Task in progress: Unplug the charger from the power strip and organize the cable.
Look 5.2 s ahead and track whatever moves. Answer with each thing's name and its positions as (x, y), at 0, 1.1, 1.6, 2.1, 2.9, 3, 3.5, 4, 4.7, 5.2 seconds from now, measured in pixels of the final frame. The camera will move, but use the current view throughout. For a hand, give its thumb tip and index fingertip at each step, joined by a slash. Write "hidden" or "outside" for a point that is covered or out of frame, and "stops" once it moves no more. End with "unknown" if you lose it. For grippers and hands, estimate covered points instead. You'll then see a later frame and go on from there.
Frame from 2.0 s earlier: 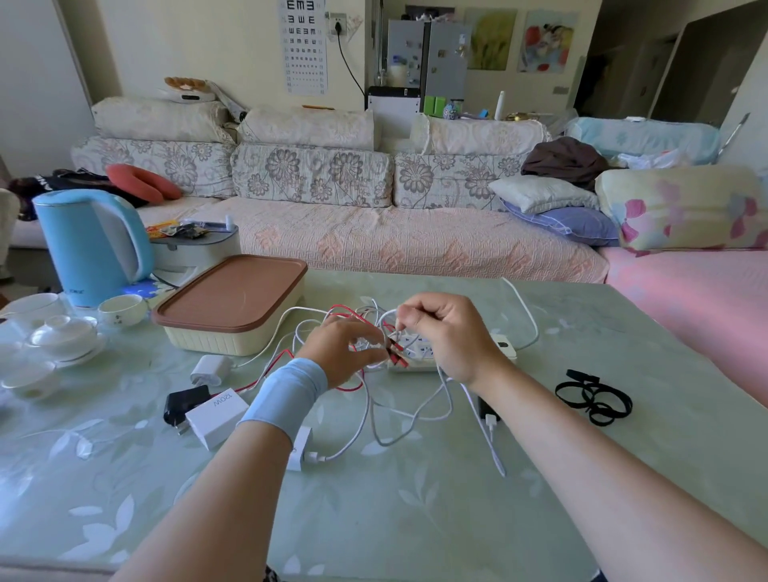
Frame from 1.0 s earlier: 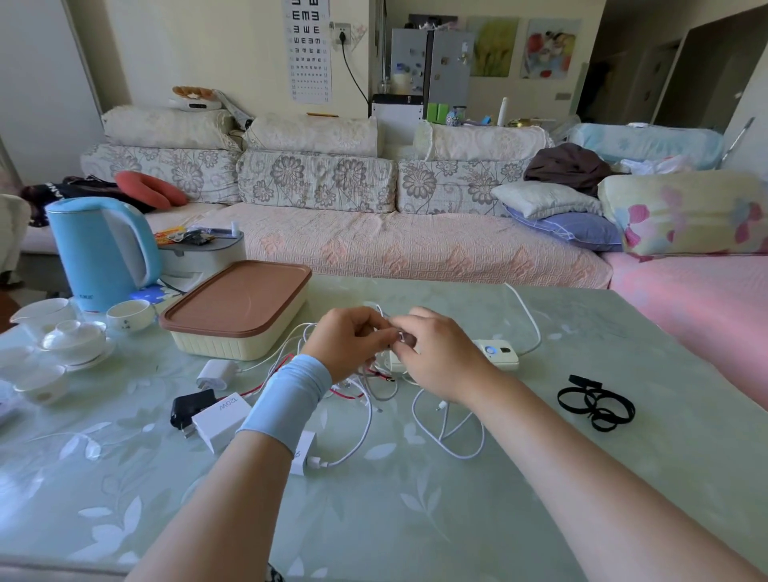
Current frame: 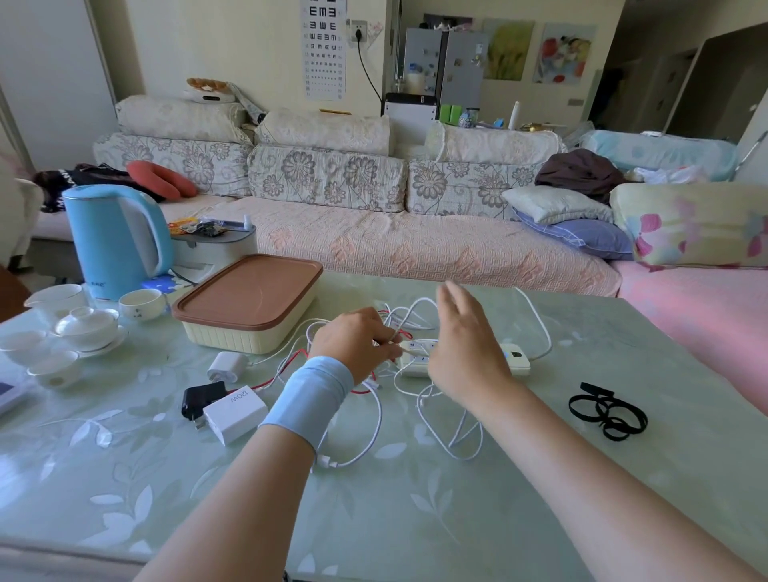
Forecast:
white cable with black charger: (449, 410) (463, 415) (466, 416) (453, 423) (445, 413) (443, 407) (460, 409) (494, 448) (450, 432) (450, 432)
tangle of red and white cables: (366, 336) (374, 345) (378, 348) (374, 348) (374, 367) (376, 368) (372, 364) (363, 343) (366, 328) (361, 322)
white vivo charger: (316, 449) (316, 449) (316, 449) (316, 449) (316, 449) (316, 449) (316, 449) (310, 447) (304, 445) (317, 408)
left hand: (403, 343)/(401, 336) (410, 331)/(374, 352) (376, 361)/(406, 336) (375, 301)/(380, 306) (422, 326)/(412, 321) (411, 342)/(410, 325) (407, 352)/(414, 349) (374, 382)/(396, 383) (368, 363)/(350, 310) (357, 331)/(339, 304)
right hand: (441, 345)/(442, 290) (471, 297)/(474, 319) (462, 297)/(448, 305) (427, 350)/(418, 368) (410, 330)/(417, 340) (427, 315)/(425, 326) (453, 297)/(454, 312) (489, 409)/(459, 406) (411, 358)/(419, 311) (376, 329)/(387, 314)

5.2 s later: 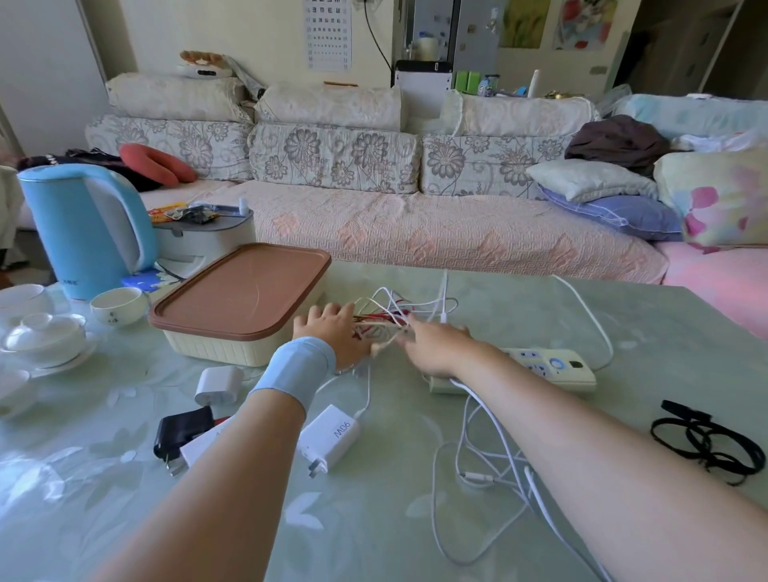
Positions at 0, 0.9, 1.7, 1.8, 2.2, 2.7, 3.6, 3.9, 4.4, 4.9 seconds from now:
white cable with black charger: (492, 462) (492, 462) (494, 480) (502, 483) (520, 495) (520, 495) (467, 458) (473, 467) (455, 448) (452, 451)
tangle of red and white cables: (378, 322) (356, 334) stops
black cable tie: (684, 424) (684, 424) (684, 424) (684, 424) (676, 433) (620, 385) (559, 418) (567, 443) hidden hidden
white vivo charger: (328, 438) (273, 456) stops
left hand: (375, 337)/(352, 303) (331, 405)/(336, 406) (548, 405)/(530, 407) (585, 396)/(564, 394) (643, 425)/(647, 399) (596, 376)/(593, 372) (401, 397)/(389, 400) (424, 366)/(449, 341) (401, 439)/(413, 449) (433, 444)/(447, 438)
right hand: (398, 334)/(410, 313) (398, 380)/(382, 370) (578, 475)/(557, 483) (614, 459)/(578, 441) (687, 454)/(705, 461) (631, 373)/(620, 385) (572, 425)/(591, 440) (573, 414)/(538, 422) (541, 473)/(548, 479) (499, 438)/(479, 427)

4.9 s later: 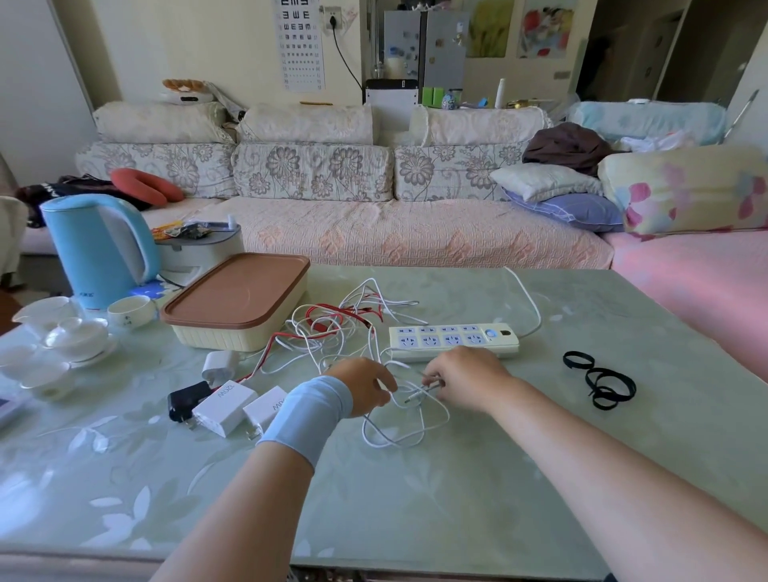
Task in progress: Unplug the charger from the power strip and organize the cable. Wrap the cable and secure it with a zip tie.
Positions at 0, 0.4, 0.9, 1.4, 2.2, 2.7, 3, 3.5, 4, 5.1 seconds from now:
white cable with black charger: (406, 402) (402, 398) (415, 342) (395, 350) (407, 359) (441, 345) (471, 335) (452, 355) (452, 351) (454, 345)
left hand: (385, 391)/(397, 388) (419, 385)/(406, 372) (375, 333)/(371, 342) (379, 324)/(384, 339) (346, 262)/(352, 257) (267, 277)/(282, 275) (208, 285)/(223, 286) (366, 316)/(406, 305) (373, 328)/(390, 323) (468, 373)/(475, 382)
right hand: (436, 385)/(423, 380) (415, 356)/(421, 361) (440, 349)/(460, 357) (401, 289)/(392, 301) (372, 345)/(378, 352) (419, 303)/(411, 329) (477, 311)/(480, 332) (416, 309)/(411, 336) (412, 284)/(410, 304) (430, 270)/(421, 278)

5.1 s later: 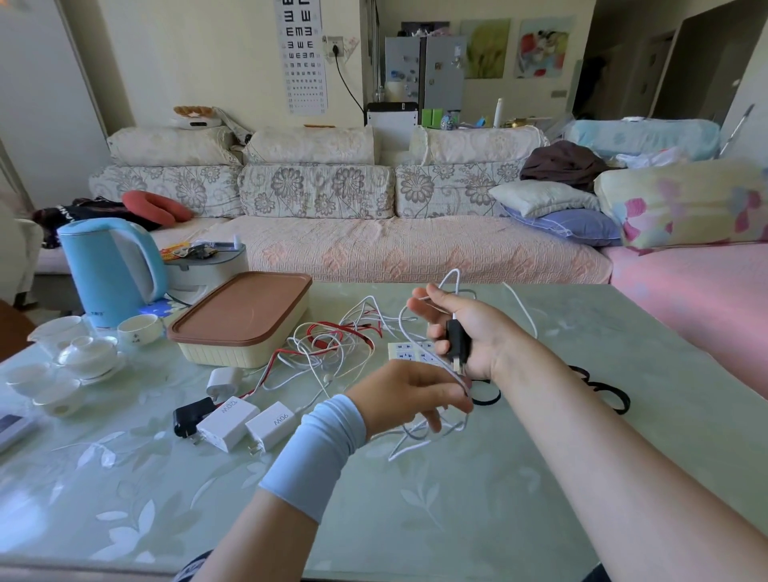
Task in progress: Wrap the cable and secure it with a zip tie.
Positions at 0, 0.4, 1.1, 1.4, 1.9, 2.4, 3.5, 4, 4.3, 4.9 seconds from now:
white cable with black charger: (446, 360) (415, 364) (428, 369) (421, 336) (427, 344) (386, 388) (417, 346) (406, 345) (399, 354) (381, 362)
left hand: (459, 387)/(466, 396) (365, 285)/(377, 300) (403, 358)/(411, 353) (362, 355)/(379, 356) (375, 316)/(412, 345) (352, 318)/(345, 321) (347, 370)/(366, 369) (245, 310)/(231, 333) (315, 305)/(319, 310) (326, 306)/(330, 317)
right hand: (423, 289)/(414, 296) (404, 316)/(404, 342) (415, 309)/(416, 332) (456, 285)/(466, 300) (443, 280)/(449, 297) (373, 387)/(362, 350) (441, 319)/(449, 322) (455, 333)/(460, 330) (409, 309)/(422, 318) (399, 372)/(415, 393)

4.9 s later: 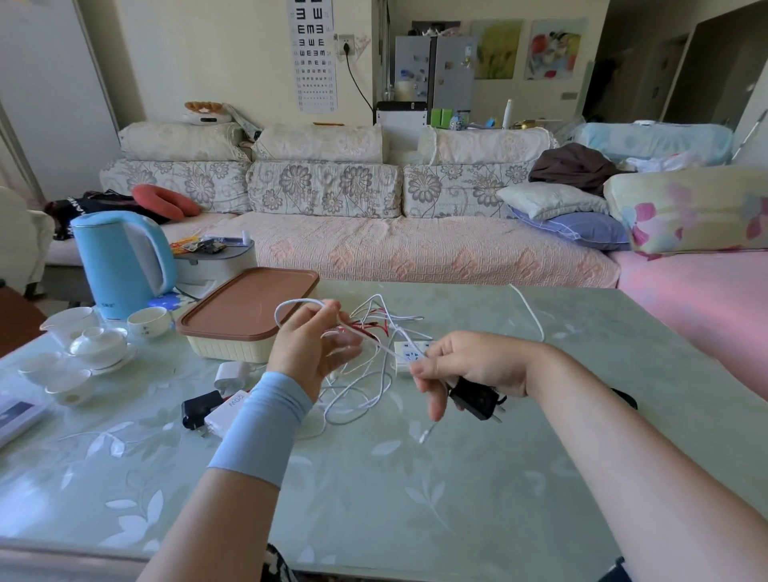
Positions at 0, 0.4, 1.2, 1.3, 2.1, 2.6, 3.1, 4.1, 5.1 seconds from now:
white cable with black charger: (390, 360) (405, 367) (390, 366) (384, 365) (405, 419) (430, 347) (433, 341) (444, 325) (437, 347)
left hand: (336, 303)/(340, 314) (378, 317)/(376, 287) (383, 350)/(360, 364) (377, 343)/(360, 362) (311, 304)/(313, 309) (417, 343)/(428, 342) (378, 340)/(385, 351) (403, 314)/(402, 291) (422, 331)/(435, 346)
right hand: (408, 370)/(424, 392) (405, 343)/(399, 357) (433, 337)/(432, 353) (448, 314)/(443, 324) (404, 438)/(412, 439) (406, 336)/(403, 348) (423, 324)/(434, 337) (436, 301)/(432, 314) (438, 296)/(436, 317)

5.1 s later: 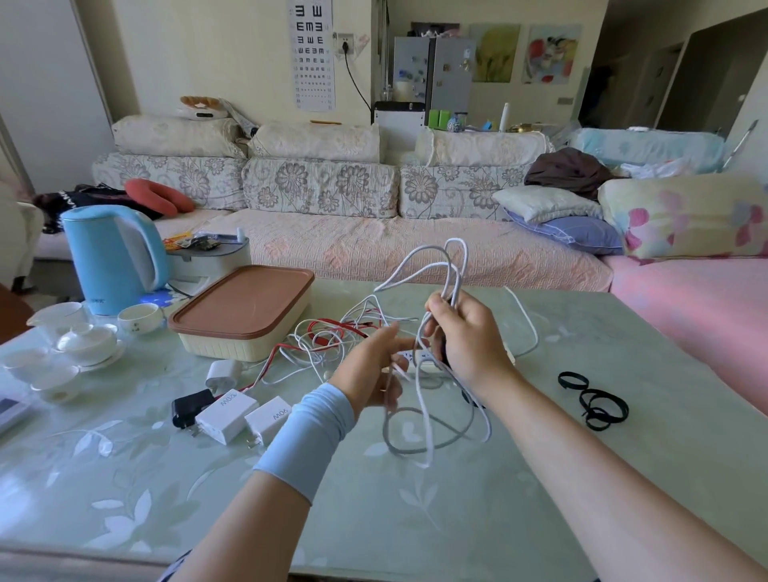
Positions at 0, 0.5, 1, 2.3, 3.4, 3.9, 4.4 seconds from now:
white cable with black charger: (432, 348) (419, 349) (408, 355) (389, 367) (384, 373) (407, 347) (466, 321)
left hand: (417, 332)/(430, 347) (399, 336)/(412, 344) (364, 324)/(373, 326) (367, 322)/(362, 329) (362, 311)/(359, 299) (394, 327)/(393, 314) (368, 325)/(350, 362)
right hand: (434, 298)/(432, 318) (394, 335)/(408, 330) (395, 376)/(409, 373) (404, 366)/(416, 374) (364, 381)/(395, 392) (396, 348)/(407, 362) (465, 304)/(463, 316)

